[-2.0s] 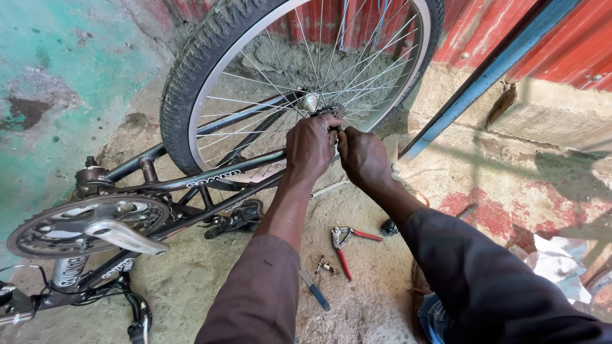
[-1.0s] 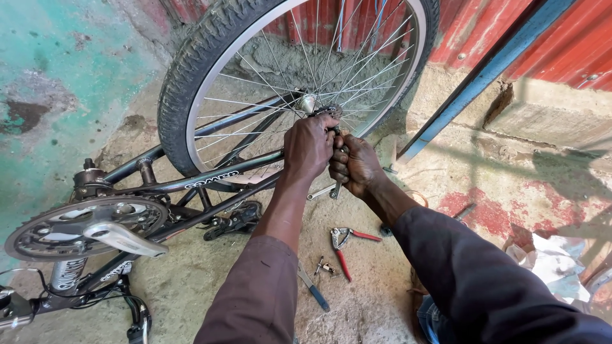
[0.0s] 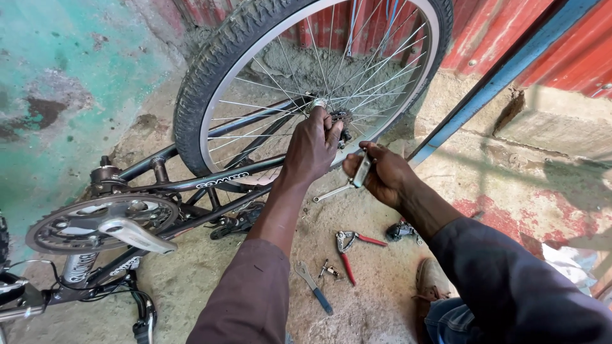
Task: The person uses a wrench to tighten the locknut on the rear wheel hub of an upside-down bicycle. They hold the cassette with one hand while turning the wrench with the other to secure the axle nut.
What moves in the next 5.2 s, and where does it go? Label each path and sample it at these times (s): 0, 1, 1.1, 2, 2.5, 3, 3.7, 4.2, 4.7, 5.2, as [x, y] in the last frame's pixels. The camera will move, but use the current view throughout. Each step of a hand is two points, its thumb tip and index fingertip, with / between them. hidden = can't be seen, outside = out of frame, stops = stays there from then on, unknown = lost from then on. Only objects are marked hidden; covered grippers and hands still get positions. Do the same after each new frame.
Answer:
silver multi-tool wrench with hex key: [362, 169] [382, 157] [381, 155] [357, 151] [356, 152] [344, 170] [361, 157] [359, 157] [375, 154] [359, 152]
left hand: [337, 122]/[327, 127] [339, 142]/[341, 132] [340, 144]/[341, 134] [337, 141]/[339, 136] [336, 140]/[339, 136] [335, 142]/[341, 136] [309, 143]/[301, 142] [324, 137]/[328, 128] [332, 141]/[341, 135] [334, 144]/[342, 135]
right hand: [372, 145]/[362, 145] [351, 149]/[363, 161] [353, 151]/[362, 159] [350, 146]/[353, 159] [348, 140]/[342, 159] [352, 142]/[351, 154] [349, 149]/[356, 160] [350, 150]/[359, 160] [344, 149]/[354, 156] [345, 146]/[359, 158]

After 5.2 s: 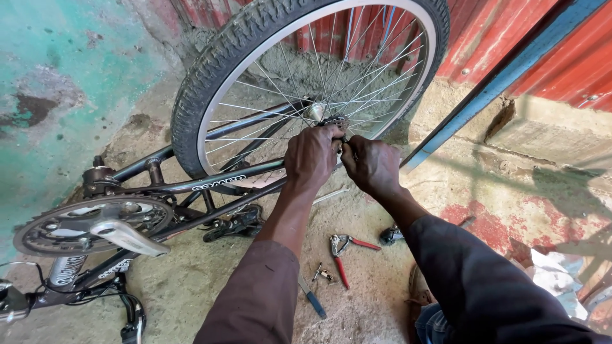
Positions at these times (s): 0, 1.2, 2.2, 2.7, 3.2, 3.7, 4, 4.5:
silver multi-tool wrench with hex key: [357, 153] [366, 174] [357, 156] [358, 177] [357, 179] [347, 171] [343, 170] [355, 157]
left hand: [332, 144]/[340, 136] [327, 144]/[328, 139] [336, 145]/[333, 149] [337, 144]/[335, 146] [334, 139]/[332, 137] [336, 139]/[342, 132] stops
right hand: [344, 147]/[356, 159] [354, 154]/[351, 157] [354, 149]/[345, 165] [361, 150]/[356, 162] [359, 150]/[351, 158] [355, 145]/[353, 154] [354, 146]/[350, 154] [349, 145]/[353, 156]

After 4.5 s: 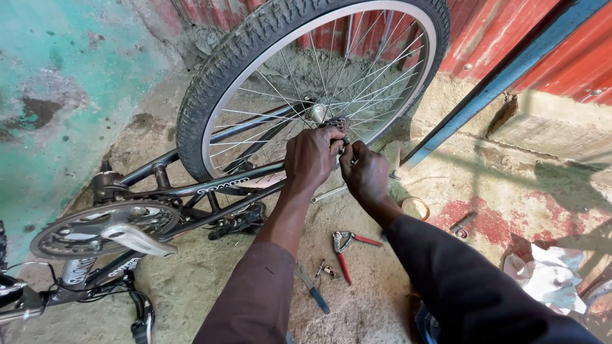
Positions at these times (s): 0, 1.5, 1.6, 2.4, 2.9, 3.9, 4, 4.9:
silver multi-tool wrench with hex key: [354, 160] [355, 162] [357, 163] [388, 152] [384, 168] [385, 168] [386, 168] [379, 179]
left hand: [333, 144]/[339, 139] [353, 141]/[353, 148] [352, 145]/[356, 151] [353, 163]/[347, 149] [359, 161]/[356, 154] [347, 148]/[352, 157] [345, 148]/[349, 160] [353, 163]/[352, 163]
right hand: [347, 147]/[351, 159] [351, 166]/[364, 156] [357, 171]/[367, 156] [359, 152]/[359, 150] [370, 137]/[367, 138] [363, 149]/[359, 142] [361, 150]/[358, 142] [360, 155]/[360, 152]

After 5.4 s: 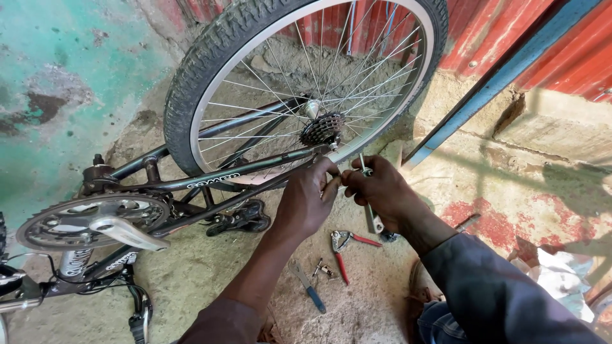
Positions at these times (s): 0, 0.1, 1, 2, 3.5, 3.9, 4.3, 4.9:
silver multi-tool wrench with hex key: [370, 196] [363, 200] [364, 143] [353, 159] [355, 147] [350, 146] [344, 154] [345, 165]
small metal bolt: [340, 177] [340, 173] [338, 145] hidden hidden hidden hidden hidden
left hand: [334, 182]/[336, 177] [328, 173]/[332, 173] [317, 143]/[325, 145] [339, 146]/[344, 153] [347, 145]/[352, 153] [339, 143]/[348, 152] [337, 146]/[341, 155] [293, 127]/[300, 135]
right hand: [348, 173]/[354, 167] [352, 176]/[356, 171] [341, 138]/[350, 135] [352, 160]/[347, 174] [356, 150]/[351, 160] [351, 151]/[350, 156] [339, 158]/[344, 169] [333, 161]/[344, 140]

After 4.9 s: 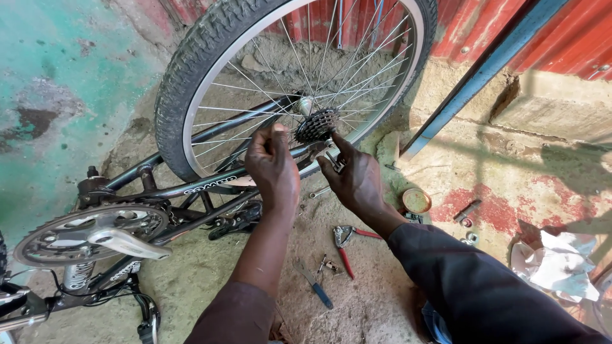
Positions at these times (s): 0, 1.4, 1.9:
silver multi-tool wrench with hex key: [335, 161] [328, 142] hidden
right hand: [322, 159]/[332, 137] [295, 174]/[311, 152] [313, 136]/[324, 119]

